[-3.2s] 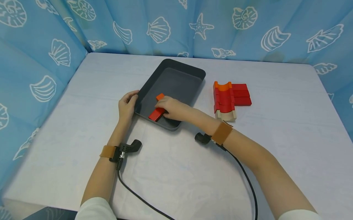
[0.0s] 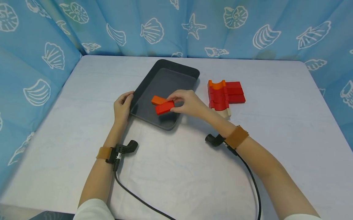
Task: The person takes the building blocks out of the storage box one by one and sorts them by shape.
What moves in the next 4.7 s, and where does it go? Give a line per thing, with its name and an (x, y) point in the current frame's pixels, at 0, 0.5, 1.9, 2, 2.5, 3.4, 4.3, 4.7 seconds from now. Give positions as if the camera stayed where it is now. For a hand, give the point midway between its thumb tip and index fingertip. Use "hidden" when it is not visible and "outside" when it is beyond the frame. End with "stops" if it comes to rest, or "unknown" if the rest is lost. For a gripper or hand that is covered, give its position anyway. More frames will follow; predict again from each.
red rectangular block: (165, 108) (172, 107) (203, 102) (205, 102) (217, 102) (241, 103) (239, 106) (239, 106)
right hand: (172, 106) (179, 104) (209, 100) (211, 100) (222, 99) (245, 101) (243, 106) (244, 106)

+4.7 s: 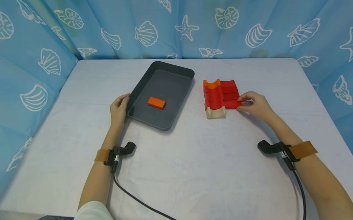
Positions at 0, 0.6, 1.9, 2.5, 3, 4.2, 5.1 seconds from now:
right hand: (238, 105) (238, 104) (231, 90) (218, 86) (200, 86) (175, 95) (165, 97)

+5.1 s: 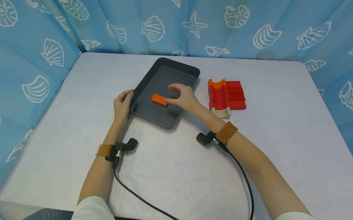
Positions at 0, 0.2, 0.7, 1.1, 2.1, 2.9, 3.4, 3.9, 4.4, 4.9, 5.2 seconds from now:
orange rectangular block: (160, 100) (160, 100) (160, 100) (160, 100) (160, 101) (162, 101) (162, 101) (164, 99) (166, 98) (169, 97) (171, 96)
right hand: (170, 95) (169, 96) (169, 103) (168, 103) (169, 104) (171, 104) (171, 103) (174, 102) (176, 100) (179, 99) (181, 98)

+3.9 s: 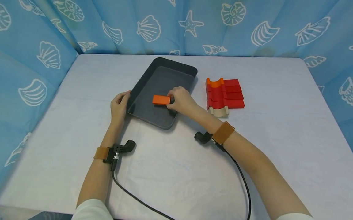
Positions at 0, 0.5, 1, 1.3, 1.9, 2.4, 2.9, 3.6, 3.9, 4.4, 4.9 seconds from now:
orange rectangular block: (162, 100) (163, 98) (166, 97) (168, 96) (178, 94) (189, 95) (201, 96) (217, 97) (224, 96) (234, 101) (239, 105)
right hand: (171, 102) (173, 100) (176, 99) (178, 98) (187, 96) (198, 97) (209, 98) (223, 100) (232, 99) (241, 102) (246, 107)

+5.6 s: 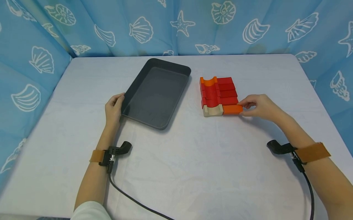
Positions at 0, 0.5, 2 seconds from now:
left hand: (129, 96) (129, 95) (189, 79)
right hand: (240, 110) (238, 110) (226, 70)

